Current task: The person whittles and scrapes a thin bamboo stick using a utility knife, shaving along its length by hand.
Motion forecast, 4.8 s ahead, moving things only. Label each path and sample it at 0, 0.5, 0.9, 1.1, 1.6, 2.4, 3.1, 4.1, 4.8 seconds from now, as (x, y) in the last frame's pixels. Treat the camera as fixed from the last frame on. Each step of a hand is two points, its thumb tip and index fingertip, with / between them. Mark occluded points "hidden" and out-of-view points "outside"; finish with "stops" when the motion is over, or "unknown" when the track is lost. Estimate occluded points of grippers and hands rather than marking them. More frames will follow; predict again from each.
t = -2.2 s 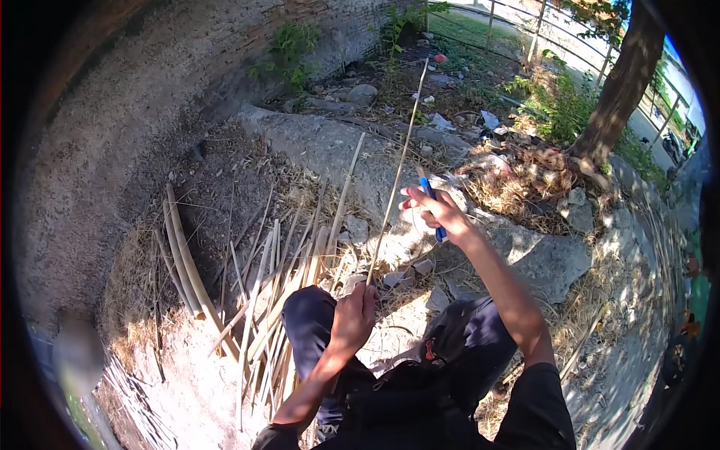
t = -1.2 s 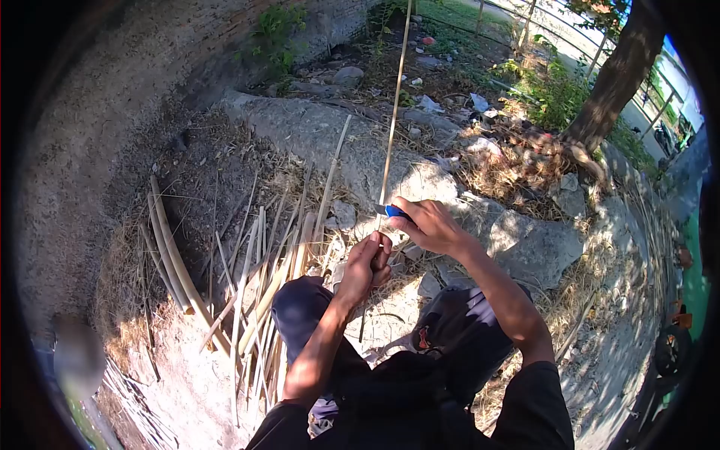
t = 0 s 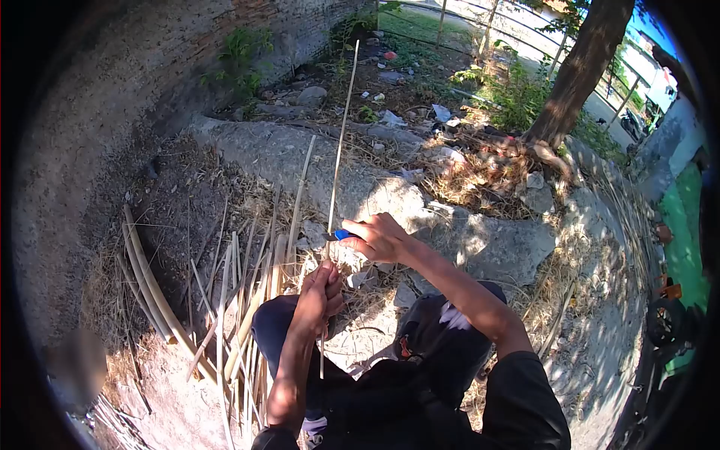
thin bamboo stick: (332, 211) (351, 223) (364, 220) (333, 220) (387, 208) (394, 215) (356, 223) (347, 212) (350, 217)
blue utility knife: (344, 234) (370, 188) (411, 164) (431, 182) (426, 173) (434, 172) (388, 181) (358, 220) (369, 202)
left hand: (328, 261)/(331, 279) (338, 298)/(340, 320) (313, 357)/(313, 377) (295, 361)/(300, 379) (339, 315)/(349, 336) (380, 246)/(383, 254) (353, 236)/(357, 240) (342, 229)/(350, 243) (345, 233)/(351, 247)
right hand: (345, 243)/(342, 228) (364, 195)/(372, 190) (403, 160)/(412, 172) (428, 149)/(417, 168) (406, 161)/(398, 158) (410, 166)/(407, 166) (385, 183)/(391, 183) (358, 227)/(360, 219) (365, 206)/(368, 202)

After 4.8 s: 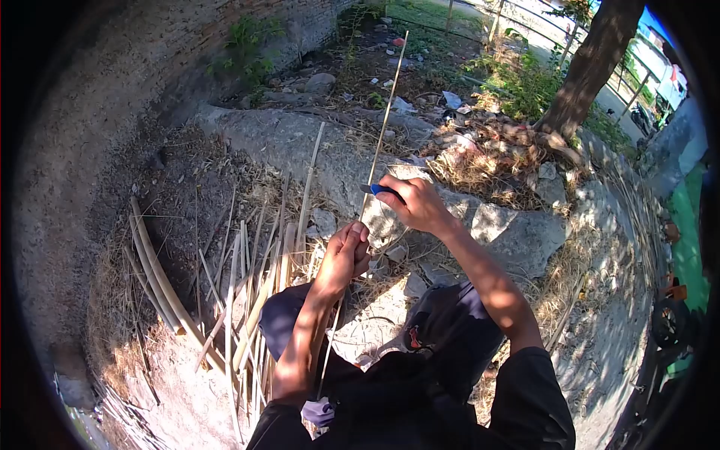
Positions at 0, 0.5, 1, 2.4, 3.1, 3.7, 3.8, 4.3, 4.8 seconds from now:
thin bamboo stick: (363, 207) (382, 220) (370, 219) (355, 198) (392, 195) (389, 193) (374, 196) (359, 195) (386, 203)
blue utility knife: (382, 191) (417, 152) (402, 184) (365, 231) (432, 175) (419, 172) (395, 188) (362, 239) (419, 143)
left hand: (358, 224)/(364, 239) (360, 273)/(365, 290) (359, 250)/(378, 262) (343, 268)/(353, 287) (348, 303)/(357, 321) (364, 265)/(369, 262) (357, 262)/(361, 261) (340, 264)/(355, 279) (346, 315)/(356, 328)
right hand: (379, 196)/(382, 191) (417, 153)/(419, 154) (375, 196)/(376, 184) (361, 242)/(367, 226) (409, 164)/(400, 167) (404, 173)/(391, 176) (390, 196)/(388, 191) (359, 251)/(369, 236) (414, 146)/(418, 148)

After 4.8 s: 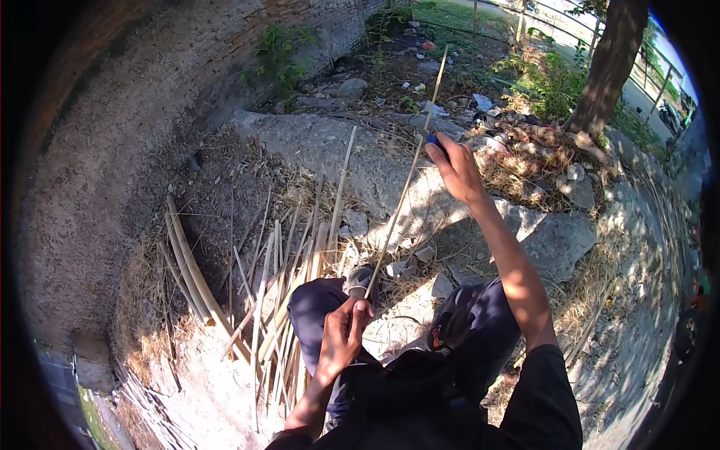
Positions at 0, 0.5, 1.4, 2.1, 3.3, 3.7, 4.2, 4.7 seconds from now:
thin bamboo stick: (403, 198) (385, 203) (413, 190) (381, 211) (367, 211) (367, 204) (365, 206) (370, 210)
blue utility knife: (433, 142) (426, 180) (447, 169) (394, 206) (393, 198) (378, 210) (377, 216) (393, 190)
left hand: (361, 302)/(370, 316) (349, 309)/(356, 319) (398, 227)/(404, 225) (382, 230)/(378, 224) (361, 220)/(377, 225) (361, 221)/(372, 232) (360, 224)/(369, 238) (362, 231)/(371, 246)
right hand: (427, 144)/(434, 146) (401, 175)/(395, 171) (434, 160)/(420, 152) (390, 210)/(395, 199) (387, 204)/(392, 195) (377, 217)/(384, 208) (376, 224)/(380, 215) (387, 196)/(395, 188)

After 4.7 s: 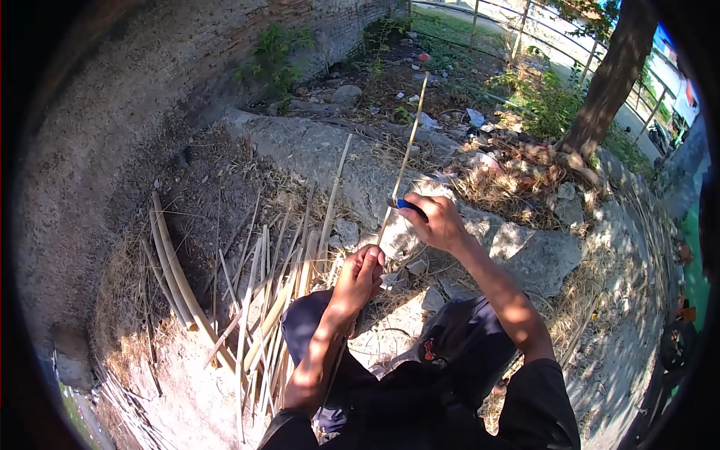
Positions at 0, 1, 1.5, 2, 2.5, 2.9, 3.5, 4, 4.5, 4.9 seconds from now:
thin bamboo stick: (384, 226) (391, 252) (326, 275) (401, 223) (415, 229) (412, 230) (383, 229) (380, 231) (381, 231) (386, 236)
blue utility knife: (406, 206) (440, 167) (451, 232) (454, 192) (459, 188) (462, 187) (400, 219) (395, 223) (398, 215) (409, 202)
left hand: (375, 248)/(383, 264) (344, 357)/(348, 371) (308, 348)/(320, 358) (394, 230)/(405, 243) (404, 260)/(403, 261) (404, 260)/(407, 266) (378, 239)/(387, 247) (380, 240)/(390, 248) (380, 245)/(389, 253) (377, 268)/(382, 272)
right hand: (401, 212)/(407, 204) (437, 169)/(441, 170) (450, 235)/(460, 236) (428, 189)/(424, 181) (433, 181)/(429, 182) (437, 175)/(432, 179) (395, 229)/(402, 217) (390, 234)/(400, 224) (393, 222)/(401, 216) (403, 209)/(409, 201)

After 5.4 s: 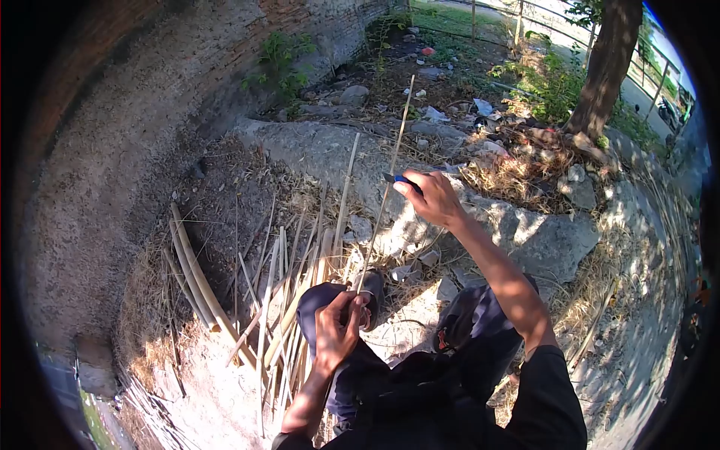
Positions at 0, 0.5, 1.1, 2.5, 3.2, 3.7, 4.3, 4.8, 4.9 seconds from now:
thin bamboo stick: (377, 227) (375, 240) (343, 262) (390, 226) (390, 227) (391, 225) (391, 224) (372, 226) (370, 227)
blue utility knife: (403, 181) (408, 167) (430, 165) (429, 189) (426, 189) (429, 187) (430, 184) (389, 210) (381, 217)
left hand: (359, 298)/(364, 300) (350, 334)/(354, 335) (328, 360)/(336, 361) (381, 248)/(396, 250) (386, 255)/(390, 249) (385, 254)/(388, 249) (384, 253)/(391, 253) (369, 245)/(380, 247) (368, 245)/(378, 246)
right hand: (400, 184)/(406, 177) (402, 172)/(411, 171) (427, 147)/(423, 169) (400, 193)/(407, 180) (399, 195)/(404, 184) (400, 191)/(407, 183) (401, 190)/(407, 180) (384, 220)/(392, 211) (379, 225)/(385, 216)

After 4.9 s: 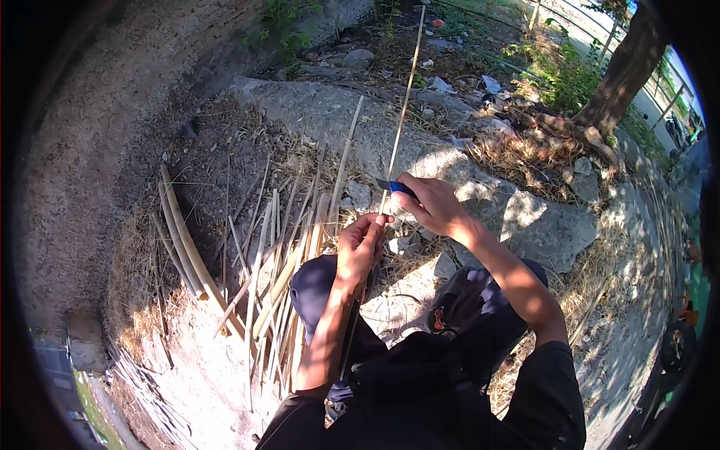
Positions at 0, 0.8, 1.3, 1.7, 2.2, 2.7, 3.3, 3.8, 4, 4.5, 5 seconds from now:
thin bamboo stick: (384, 198) (375, 188) (382, 198) (402, 209) (368, 216) (381, 222) (381, 208) (380, 192) (382, 186) (399, 188) (383, 183)
blue utility knife: (398, 188) (387, 201) (406, 175) (444, 138) (460, 155) (477, 145) (439, 149) (395, 198) (397, 194) (423, 168) (396, 201)
left hand: (381, 218)/(391, 220) (371, 217)/(381, 225) (372, 244)/(380, 251) (368, 302)/(376, 307) (349, 275)/(362, 281) (377, 221)/(390, 229) (371, 220)/(389, 223) (373, 215)/(386, 223) (378, 217)/(389, 224) (391, 226)/(394, 242) (377, 219)/(384, 240)
right hand: (396, 197)/(402, 187) (384, 211)/(390, 199) (404, 180)/(408, 169) (440, 143)/(441, 141) (449, 133)/(440, 141) (464, 132)/(457, 133) (437, 148)/(430, 157) (392, 207)/(395, 199) (389, 208)/(392, 200) (403, 173)/(408, 185) (394, 208)/(395, 202)

